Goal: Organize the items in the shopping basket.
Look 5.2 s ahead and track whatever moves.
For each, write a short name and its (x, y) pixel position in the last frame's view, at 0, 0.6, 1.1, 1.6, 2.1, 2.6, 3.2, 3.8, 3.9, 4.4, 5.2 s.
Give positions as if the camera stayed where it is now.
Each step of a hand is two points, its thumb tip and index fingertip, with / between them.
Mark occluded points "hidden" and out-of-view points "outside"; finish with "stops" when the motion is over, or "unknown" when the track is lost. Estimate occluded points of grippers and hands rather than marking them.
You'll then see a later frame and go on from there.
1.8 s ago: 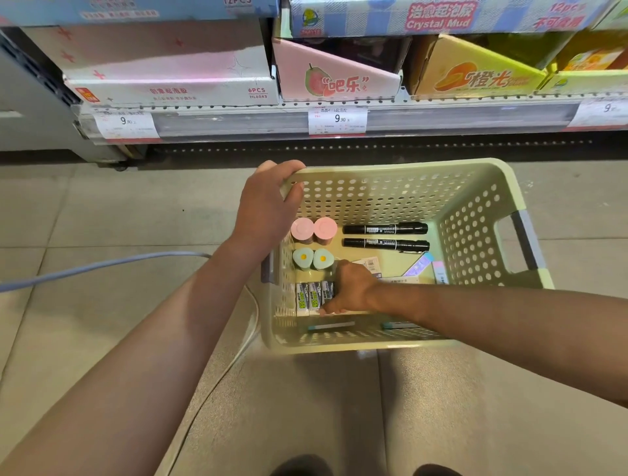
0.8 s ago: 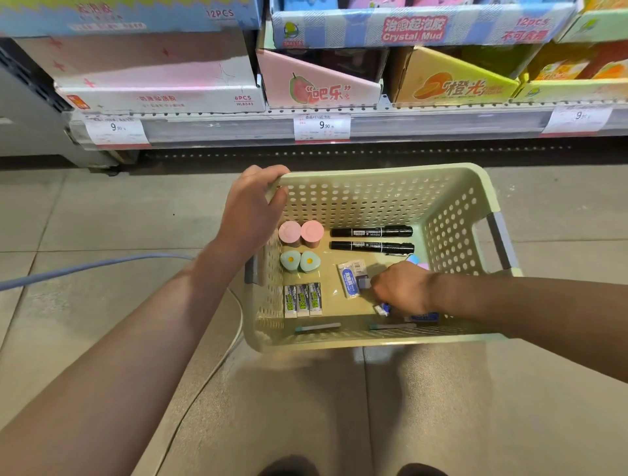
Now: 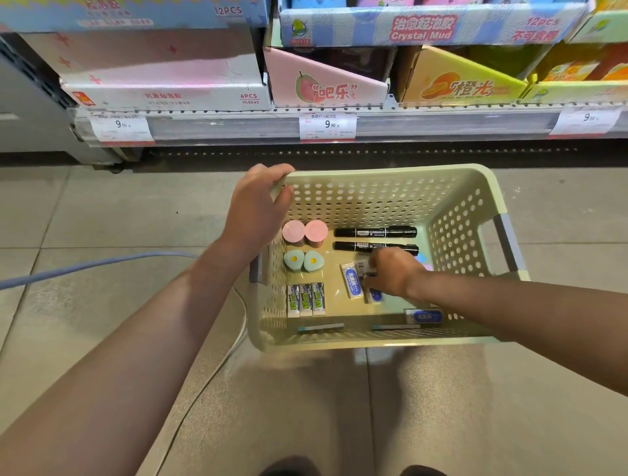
blue and white packaged eraser: (352, 281) (347, 282) (335, 283) stops
blue and white packaged eraser: (374, 292) (357, 285) (350, 283) stops
blue and white packaged eraser: (425, 316) (425, 316) (425, 316) (420, 318) (382, 293) (365, 285) stops
slim pastel eraser: (396, 327) (396, 327) (396, 327) (396, 327) (396, 327) (396, 327) (396, 327) (391, 320) (390, 321) (397, 308) (388, 305)
right hand: (362, 279)/(374, 270) (355, 300)/(349, 256) (372, 288)/(362, 269) (417, 295)/(402, 289) (370, 287)/(376, 271) (355, 307)/(350, 254) (352, 301)/(339, 255) (384, 311)/(381, 309) (385, 312)/(382, 312) (391, 304)/(382, 296) (395, 298)/(394, 296)

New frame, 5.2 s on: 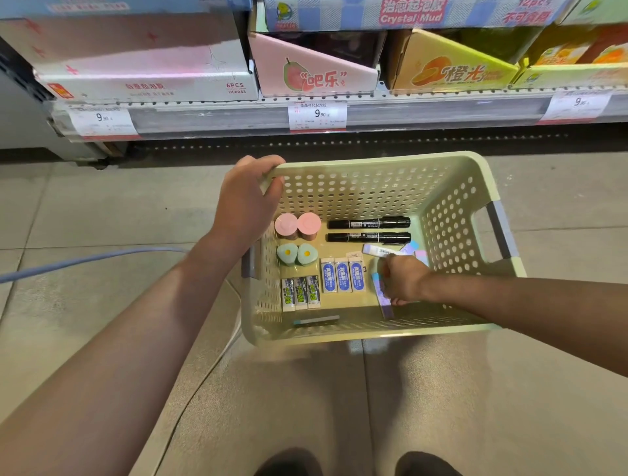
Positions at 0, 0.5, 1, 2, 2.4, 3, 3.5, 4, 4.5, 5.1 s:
slim pastel eraser: (383, 295) (382, 301) (382, 299) (381, 296) (381, 296) (381, 296) (375, 299) (362, 302) stops
slim pastel eraser: (317, 319) (317, 319) (314, 318) (384, 263) (409, 282) (392, 295) (391, 303) (393, 307) (388, 302) (392, 300)
right hand: (390, 288)/(389, 287) (359, 280)/(368, 266) (327, 306)/(318, 307) (375, 272)/(374, 277) (403, 281)/(392, 257) (396, 281)/(391, 274) (372, 285)/(383, 275) (369, 293)/(374, 280) (381, 284)/(389, 280) (367, 300)/(383, 288)

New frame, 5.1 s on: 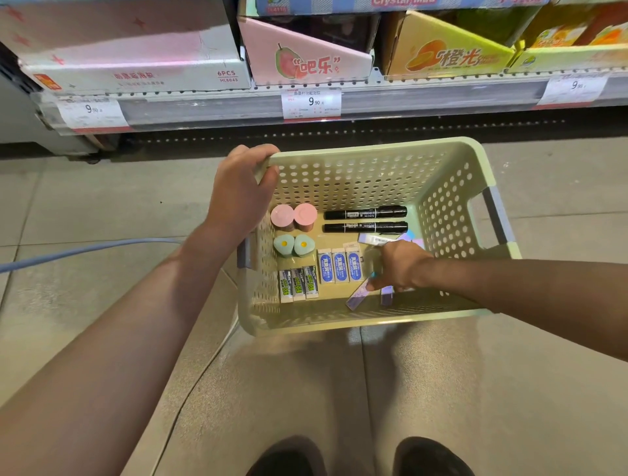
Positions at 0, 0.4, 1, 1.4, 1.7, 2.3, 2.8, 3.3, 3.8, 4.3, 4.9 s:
slim pastel eraser: (361, 292) (366, 287) stops
slim pastel eraser: (379, 239) (379, 239) (379, 239) (379, 239) (379, 239) (379, 239) (369, 237) (382, 251) (395, 263) (392, 282) (392, 287)
slim pastel eraser: (406, 237) (406, 237) (406, 237) (406, 237) (406, 237) (382, 247) hidden hidden hidden (382, 245) (382, 245)
right hand: (364, 289)/(381, 278) (372, 280)/(380, 266) (377, 268)/(370, 248) (381, 267)/(379, 261) (380, 268)/(371, 261) (389, 221)/(378, 224) (359, 238)/(374, 239) (371, 233)/(379, 238) (393, 247)/(380, 246) (393, 265)/(394, 264) (387, 264)/(380, 261)

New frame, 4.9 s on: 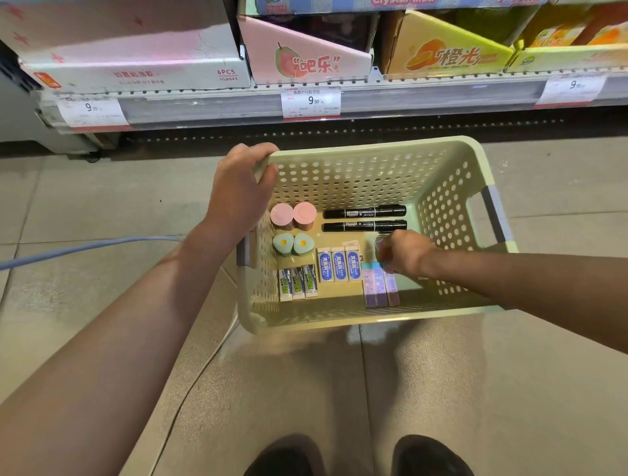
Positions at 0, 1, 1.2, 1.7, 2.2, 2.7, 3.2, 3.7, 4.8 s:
slim pastel eraser: (381, 243) hidden hidden (404, 268) (405, 282) stops
right hand: (386, 263)/(380, 259) (372, 247)/(388, 261) (390, 260)/(388, 264) (411, 247)/(414, 242) (397, 263)/(396, 253) (399, 265)/(397, 265) (412, 241)/(406, 232) (409, 254)/(407, 234) (406, 255)/(405, 239)

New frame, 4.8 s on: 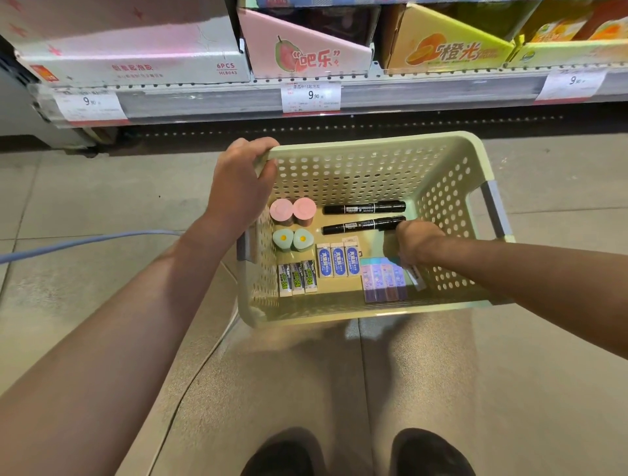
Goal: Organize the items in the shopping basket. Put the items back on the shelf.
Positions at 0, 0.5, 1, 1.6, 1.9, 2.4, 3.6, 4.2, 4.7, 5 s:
green perforated shopping basket: (373, 230) (373, 230) (373, 230) (373, 230) (373, 230) (373, 230) (359, 229) (359, 220) (345, 191) (343, 124)
blue and white packaged eraser: (324, 261) (324, 261) (324, 261) (324, 261) (324, 261) (324, 261) (328, 265) (323, 259) (298, 237) (279, 185)
blue and white packaged eraser: (339, 260) (339, 260) (339, 260) (339, 260) (339, 260) (339, 260) (341, 263) (338, 257) (317, 236) (305, 188)
blue and white packaged eraser: (352, 259) (352, 259) (352, 259) (352, 259) (352, 259) (352, 259) (357, 263) (354, 257) (337, 236) (331, 186)
slim pastel eraser: (368, 281) (368, 281) (368, 281) (368, 281) (368, 281) (368, 281) (374, 283) (372, 278) (357, 253) (361, 201)
slim pastel eraser: (379, 280) (379, 280) (379, 280) (379, 280) (379, 280) (379, 280) (386, 282) (385, 278) (373, 254) (384, 201)
slim pastel eraser: (390, 280) (390, 280) (390, 280) (390, 280) (390, 280) (390, 280) (398, 281) (397, 278) (389, 255) (409, 201)
slim pastel eraser: (400, 280) (400, 280) (400, 280) (400, 280) (400, 280) (400, 280) (403, 277) (402, 273) (396, 251) (412, 206)
slim pastel eraser: (416, 276) (416, 274) (417, 272) (411, 273) (410, 277) (410, 279) (423, 279) (425, 278) (423, 257) (458, 199)
black marker pen: (364, 225) (364, 225) (364, 225) (364, 225) (364, 225) (364, 225) (375, 230) (374, 223) (363, 195) (373, 118)
black marker pen: (364, 207) (364, 207) (364, 207) (364, 207) (364, 207) (364, 207) (370, 209) (368, 201) (358, 174) (363, 105)
left hand: (272, 156)/(276, 144) (272, 155)/(276, 143) (271, 154)/(276, 143) (271, 154)/(275, 142) (271, 154)/(276, 144) (272, 156)/(276, 144) (257, 227)/(248, 157) (235, 229)/(249, 167) (192, 152)/(205, 96) (107, 33)/outside
right hand: (406, 251)/(405, 235) (408, 257)/(405, 240) (414, 261)/(407, 242) (408, 252)/(404, 238) (403, 255)/(403, 238) (401, 254)/(402, 244) (463, 217)/(477, 155) (491, 205)/(498, 140) (507, 164)/(512, 86) (589, 54)/outside

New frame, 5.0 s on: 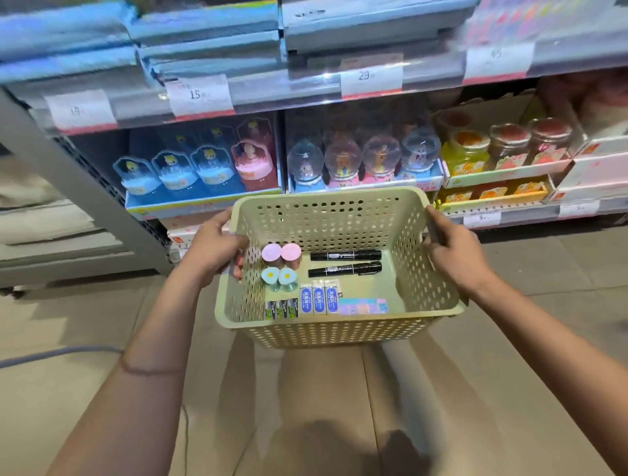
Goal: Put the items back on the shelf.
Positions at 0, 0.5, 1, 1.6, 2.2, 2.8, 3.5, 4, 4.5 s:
green perforated shopping basket: (336, 267) (325, 195) outside hidden hidden hidden hidden hidden hidden
blue and white packaged eraser: (306, 299) (283, 240) outside hidden hidden hidden hidden hidden hidden
blue and white packaged eraser: (319, 299) (301, 239) outside hidden hidden hidden hidden hidden hidden
blue and white packaged eraser: (332, 298) (320, 237) outside hidden hidden hidden hidden hidden hidden
slim pastel eraser: (344, 306) (336, 243) outside hidden hidden hidden hidden hidden hidden
slim pastel eraser: (353, 306) (350, 242) outside hidden hidden hidden hidden hidden hidden
slim pastel eraser: (363, 306) (364, 242) outside hidden hidden hidden hidden hidden hidden
slim pastel eraser: (373, 306) (380, 240) outside hidden hidden hidden hidden hidden hidden
slim pastel eraser: (382, 305) (396, 231) hidden hidden hidden hidden hidden hidden hidden
black marker pen: (345, 270) (339, 200) outside hidden hidden hidden hidden hidden hidden
black marker pen: (345, 255) (342, 182) outside hidden hidden hidden hidden hidden hidden
left hand: (241, 248)/(249, 209) (186, 165)/(202, 108) outside unknown
right hand: (429, 242)/(426, 204) (462, 129)/(458, 81) outside unknown

